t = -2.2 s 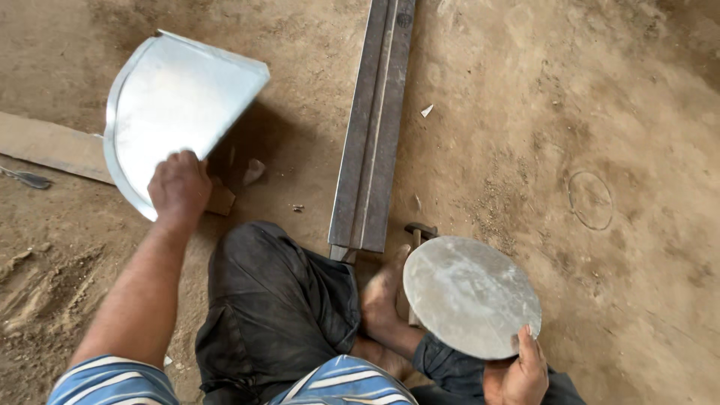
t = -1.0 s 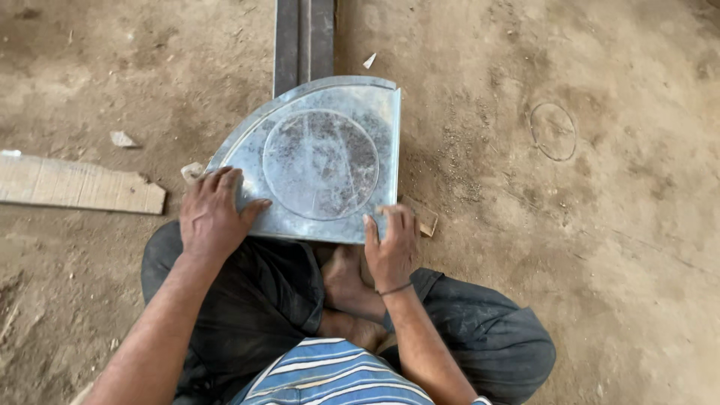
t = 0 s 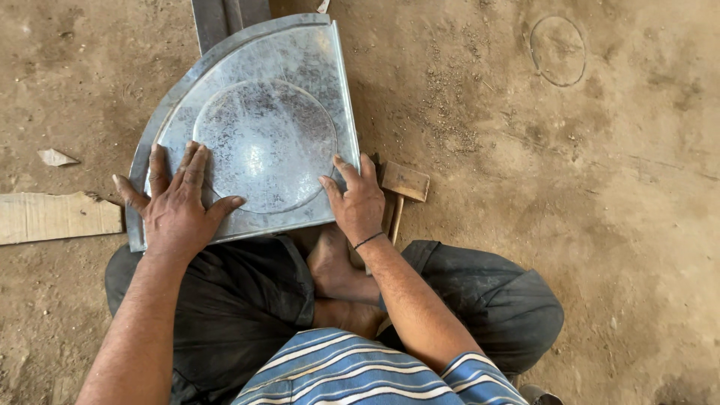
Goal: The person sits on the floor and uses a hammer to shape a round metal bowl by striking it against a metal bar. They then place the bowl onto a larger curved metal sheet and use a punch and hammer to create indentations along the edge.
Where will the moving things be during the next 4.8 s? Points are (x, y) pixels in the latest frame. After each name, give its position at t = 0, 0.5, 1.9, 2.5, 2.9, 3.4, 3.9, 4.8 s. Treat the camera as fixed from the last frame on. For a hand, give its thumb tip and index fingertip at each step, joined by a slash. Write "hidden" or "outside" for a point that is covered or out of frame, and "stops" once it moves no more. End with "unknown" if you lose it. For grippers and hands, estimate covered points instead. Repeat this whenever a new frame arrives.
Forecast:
quarter-circle metal sheet: (253, 137) (252, 139) (243, 127) stops
round metal disc: (266, 146) (275, 137) (258, 129) (256, 134) (257, 134) (256, 136) (254, 136) (254, 123)
small thin-handled hammer: (366, 251) (366, 251) (366, 251) (366, 251) (366, 251) (366, 251) (366, 251) (363, 206)
left hand: (243, 203)/(202, 150) (245, 200)/(212, 169) (215, 184)/(191, 150) (216, 192)/(189, 158) (217, 192)/(190, 158) (217, 195)/(191, 162) (217, 196)/(191, 163) (259, 232)/(254, 209)
right hand: (317, 181)/(338, 156) (311, 179)/(349, 139) (309, 168)/(331, 138) (309, 175)/(329, 143) (309, 174)/(329, 143) (310, 178)/(330, 144) (308, 178)/(331, 144) (359, 207)/(372, 198)

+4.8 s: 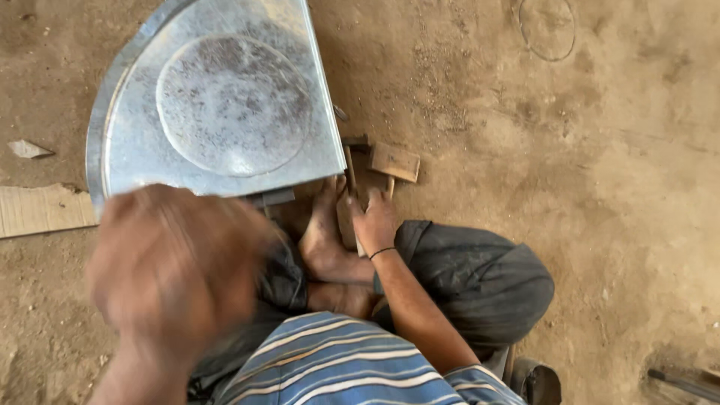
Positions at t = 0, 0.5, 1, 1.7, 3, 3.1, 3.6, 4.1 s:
small thin-handled hammer: (353, 189) (465, 175) (489, 257) stops
large steel hammer with thick wooden handle: hidden hidden (514, 363) (500, 362) (553, 282) (487, 282) (375, 277) (385, 263)
round tin of rivets and washers: (538, 385) (538, 385) (538, 385) (531, 386) (587, 255) (513, 231) (341, 223) (342, 230)
left hand: (241, 211)/(234, 188) (414, 338)/(424, 315) (368, 300)/(382, 277) (340, 263)/(342, 241) (336, 246)/(326, 226) (353, 234)/(352, 234) (324, 226)/(317, 214) (327, 222)/(324, 219)
right hand: (349, 189)/(362, 180) (471, 211)/(479, 200) (494, 309)/(495, 308) (491, 387)/(516, 391) (558, 307)/(587, 295) (512, 289)/(535, 275) (394, 245)/(384, 240) (392, 237)/(379, 230)

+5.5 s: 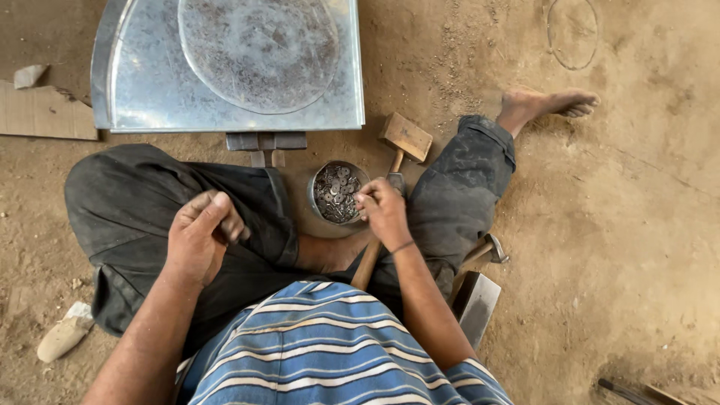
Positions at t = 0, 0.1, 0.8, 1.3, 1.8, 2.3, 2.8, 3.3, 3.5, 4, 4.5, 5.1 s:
quarter-circle metal sheet: (234, 47) (234, 47) (238, 56) (235, 45) (237, 37) (232, 35) (238, 24) (238, 48) (235, 44) (234, 40) (231, 37) (232, 51)
round metal disc: (259, 43) (259, 43) (259, 43) (259, 43) (259, 43) (256, 32) (263, 17) (257, 43) (255, 42) (250, 36) stops
large steel hammer with thick wooden handle: (375, 239) (375, 239) (375, 239) (375, 239) (375, 239) (375, 239) (375, 239) (375, 239) (375, 239) (368, 226) (396, 243) (330, 155)
left hand: (239, 199)/(253, 197) (238, 195)/(250, 195) (225, 125)/(247, 101) (229, 127)/(247, 99) (227, 122)/(248, 93) (226, 121)/(245, 94) (220, 91)/(247, 64) (228, 117)/(249, 90) (229, 119)/(247, 90) (224, 125)/(247, 95) stops
right hand: (358, 194)/(361, 191) (365, 198)/(366, 191) (328, 188)/(328, 184) (297, 172)/(300, 169) (321, 123)/(330, 122) (298, 160)/(299, 155) (279, 115)/(288, 106) (323, 123)/(323, 128) (325, 126)/(324, 131) (336, 220)/(364, 224) (387, 226)/(397, 202) (345, 195)/(334, 195)

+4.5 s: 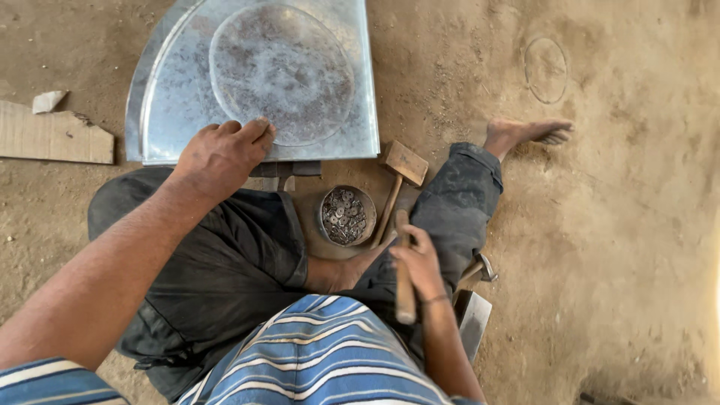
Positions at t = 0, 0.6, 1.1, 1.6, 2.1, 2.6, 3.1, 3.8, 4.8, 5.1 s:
large steel hammer with thick wooden handle: (404, 264) (364, 188) (336, 202) (339, 204) (364, 209) (438, 218) (361, 221) (361, 222) (378, 229) (577, 227)
short steel punch: hidden hidden hidden hidden (193, 203) (300, 120) (304, 138) (262, 110) (255, 108) (256, 119)
left hand: (248, 153)/(269, 128) (247, 154)/(269, 128) (248, 157)/(270, 130) (225, 277)/(220, 256) (176, 189)/(191, 181) (310, 133)/(306, 114) (308, 142)/(312, 127) (286, 96)/(284, 93) (271, 125)/(264, 100) (270, 131)/(270, 101)
right hand: (391, 247)/(399, 224) (365, 221)/(351, 220) (337, 212)/(338, 226) (336, 210)/(336, 220) (352, 229)/(357, 232) (421, 248)/(409, 255) (355, 223)/(359, 245) (364, 244)/(360, 255) (366, 251)/(364, 259) (480, 256)/(456, 229)

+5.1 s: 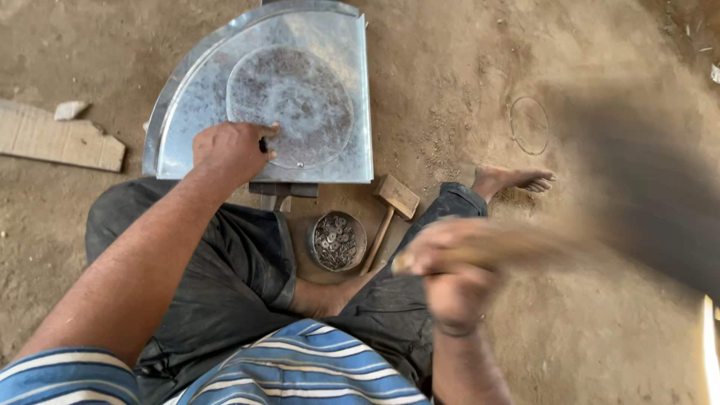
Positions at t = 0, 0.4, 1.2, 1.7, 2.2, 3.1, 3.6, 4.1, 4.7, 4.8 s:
large steel hammer with thick wooden handle: (540, 242) (359, 210) (578, 285) (528, 230) (441, 207) (430, 186) (342, 227) (343, 197) (346, 220) (354, 223)
right hand: (460, 272)/(439, 248) (358, 219)/(353, 236) (541, 294)/(475, 253) (446, 250)/(412, 242) (412, 256)/(400, 236) (407, 216)/(388, 214) (340, 221)/(335, 233) (346, 213)/(351, 225) (356, 216)/(353, 236) (355, 221)/(349, 239)

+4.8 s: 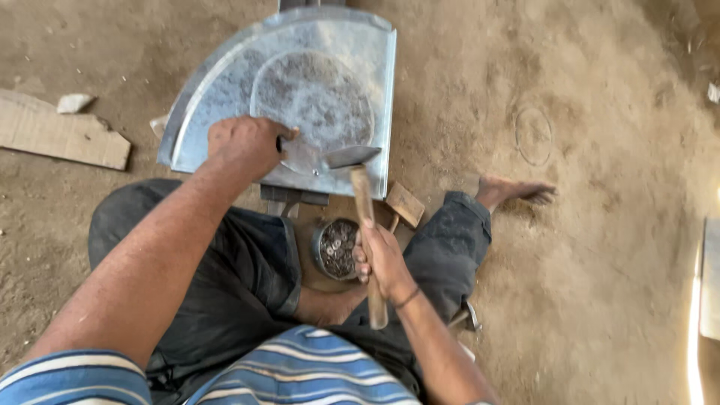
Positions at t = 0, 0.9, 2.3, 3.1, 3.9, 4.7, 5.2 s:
quarter-circle metal sheet: (290, 108) (293, 109) (303, 47) (291, 82) (291, 108) stops
round metal disc: (312, 114) (312, 114) (325, 50) (310, 88) (309, 106) stops
large steel hammer with thick wooden handle: (367, 231) (375, 211) (599, 177) (417, 205) (486, 260) (560, 300) (411, 228)
short steel punch: (279, 143) (282, 142) (298, 112) (285, 159) (321, 147) (324, 153) (300, 104)
left hand: (285, 157)/(292, 135) (286, 152)/(284, 135) (312, 118)/(305, 99) (301, 161)/(289, 153) (327, 158)/(324, 143) (328, 166)/(329, 148) (320, 107)/(322, 103)
right hand: (368, 228)/(360, 247) (370, 220)/(368, 229) outside/(689, 255) (382, 203)/(389, 210) (470, 289)/(448, 292) (488, 282)/(454, 270) (391, 231)/(377, 245)

